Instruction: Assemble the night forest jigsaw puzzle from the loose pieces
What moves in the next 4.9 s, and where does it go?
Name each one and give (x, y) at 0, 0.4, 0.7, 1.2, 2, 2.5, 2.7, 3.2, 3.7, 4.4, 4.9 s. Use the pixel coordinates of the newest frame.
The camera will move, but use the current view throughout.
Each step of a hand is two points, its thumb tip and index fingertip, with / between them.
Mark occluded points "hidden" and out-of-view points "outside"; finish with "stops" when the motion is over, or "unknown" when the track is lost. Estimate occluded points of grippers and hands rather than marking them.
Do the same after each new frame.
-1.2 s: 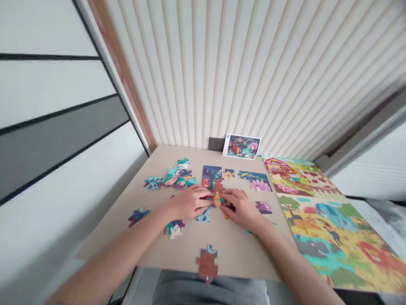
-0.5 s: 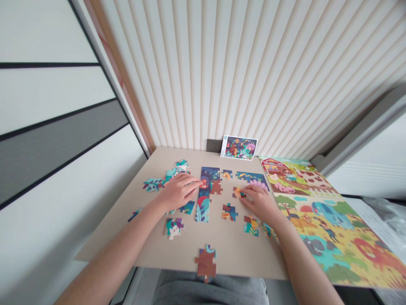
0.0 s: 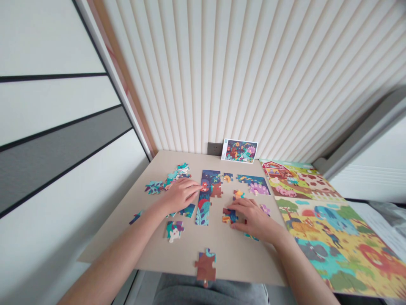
blue and orange puzzle piece: (229, 216) (224, 212) (221, 208) (218, 204) (227, 188) (229, 193) (232, 194) (226, 195) (226, 196) (226, 193) (225, 191)
left hand: (197, 192)/(204, 190) (200, 198)/(208, 195) (201, 199)/(208, 196) (204, 206)/(211, 200) (205, 212)/(214, 196) stops
right hand: (233, 225)/(226, 211) (228, 219)/(222, 204) (225, 215)/(219, 198) (223, 210)/(217, 196) (230, 192)/(224, 184) (233, 197)/(227, 188) (236, 198)/(230, 189) (229, 200)/(224, 190) (229, 202)/(225, 191) (233, 196)/(227, 187) (230, 197)/(223, 197)

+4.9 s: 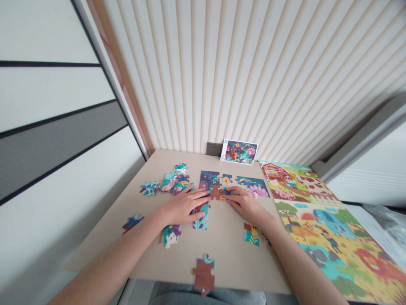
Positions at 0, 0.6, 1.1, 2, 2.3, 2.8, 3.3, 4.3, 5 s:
orange animal puzzle piece: hidden hidden (243, 200) (227, 206) stops
left hand: (204, 215)/(213, 200) (204, 216)/(214, 200) (204, 213)/(213, 198) (202, 205)/(208, 197) stops
right hand: (229, 200)/(223, 200) (234, 198)/(227, 191) (246, 208)/(243, 195) (233, 214)/(227, 211) (231, 215)/(227, 211) (226, 213)/(223, 207) (227, 213)/(223, 208) (227, 215)/(222, 208) (255, 194)/(247, 191)

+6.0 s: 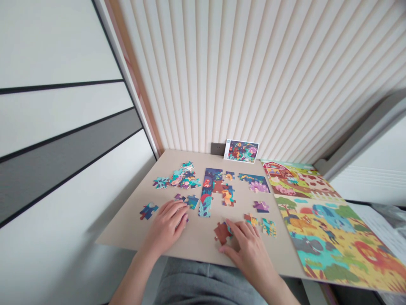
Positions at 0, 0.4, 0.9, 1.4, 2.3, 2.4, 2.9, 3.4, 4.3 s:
brown tree trunk puzzle piece: (223, 233) (223, 233) (224, 236) (221, 200) (218, 197) (218, 197) (218, 199) (217, 198) (221, 198)
left hand: (184, 216)/(191, 208) (185, 217)/(191, 210) (185, 217)/(192, 210) (194, 212)/(200, 207) (206, 194)/(211, 191) (208, 198)/(211, 193) (215, 209)/(219, 193) (209, 197)/(218, 197) (207, 195)/(213, 190)
right hand: (225, 246)/(226, 221) (226, 244)/(221, 226) (225, 244)/(222, 226) (219, 207)/(218, 194) (219, 206)/(219, 193) (222, 201)/(221, 191) (221, 208)/(217, 193) (225, 195)/(221, 190) (223, 199)/(220, 190)

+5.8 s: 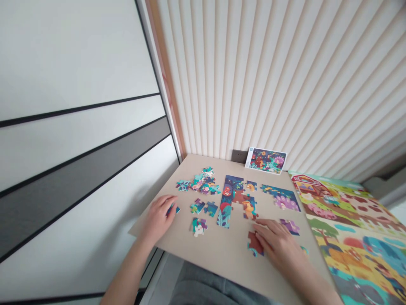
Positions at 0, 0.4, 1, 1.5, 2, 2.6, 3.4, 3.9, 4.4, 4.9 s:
dark blue night sky puzzle piece: hidden hidden hidden (209, 182) (209, 182) (209, 181) (224, 187) (234, 197) (236, 197) (238, 198)
left hand: (175, 205)/(179, 197) (177, 214)/(182, 209) (191, 199)/(197, 192) (213, 185)/(214, 179) (214, 185)/(213, 177) (215, 184)/(213, 178) (226, 194)/(228, 181) (232, 205)/(235, 189) (229, 197)/(233, 191) (229, 199)/(233, 196)
right hand: (260, 235)/(251, 231) (298, 263)/(294, 252) (283, 254)/(279, 245) (284, 252)/(278, 245) (284, 254)/(277, 246) (260, 195)/(253, 190) (254, 192)/(248, 187) (241, 200)/(241, 206) (240, 202)/(240, 210) (241, 201)/(241, 210)

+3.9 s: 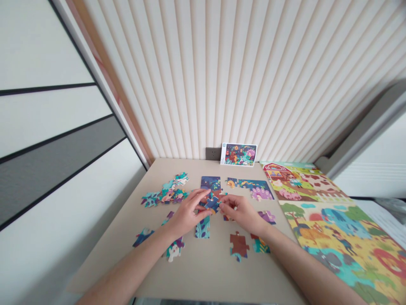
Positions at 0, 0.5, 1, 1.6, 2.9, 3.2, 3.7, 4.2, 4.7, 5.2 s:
dark blue night sky puzzle piece: (211, 202) (213, 201) (215, 202) (215, 210) (212, 208) (212, 208) (212, 207) (212, 207) (221, 189) (234, 184)
yellow moon puzzle piece: (232, 183) (232, 183) (232, 183) (232, 183) (224, 185) stops
left hand: (210, 211)/(211, 192) (206, 203)/(209, 195) (207, 206)/(211, 200) (210, 218)/(218, 204) (208, 213)/(211, 204) (208, 213)/(211, 204) (208, 213)/(210, 204) (208, 212)/(211, 203) (207, 205)/(210, 192) (206, 205)/(211, 201)
right hand: (219, 205)/(220, 210) (218, 206)/(220, 215) (219, 205)/(221, 214) (224, 210)/(226, 218) (226, 186)/(222, 183) (224, 185)/(221, 181) (224, 185)/(220, 185) (228, 181)/(221, 180) (228, 191)/(225, 188) (236, 186)/(235, 175)

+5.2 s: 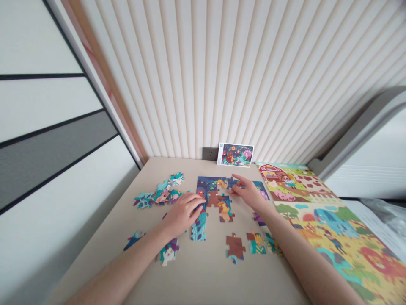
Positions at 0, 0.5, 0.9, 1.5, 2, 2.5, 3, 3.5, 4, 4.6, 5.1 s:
dark blue night sky puzzle piece: (230, 184) (227, 184) (224, 183) (223, 180) stops
purple puzzle piece: (259, 219) (259, 219) (259, 219) (259, 219) (259, 219) (259, 219) (259, 219) (259, 219) (263, 219) (251, 210) (257, 202)
left hand: (202, 206)/(207, 202) (202, 208)/(208, 204) (202, 209)/(209, 203) (204, 211)/(211, 203) (205, 211)/(211, 204) (200, 209)/(206, 198) (201, 211)/(203, 197) (198, 209)/(205, 197) (190, 204)/(194, 197) stops
right hand: (232, 186)/(231, 175) (224, 185)/(230, 184) (224, 188)/(229, 187) (227, 191)/(231, 192) (223, 194)/(221, 191) (238, 189)/(234, 183) (245, 193)/(243, 181) (249, 189)/(247, 178) (269, 228)/(262, 215) (256, 214)/(253, 205) (260, 207)/(260, 200)

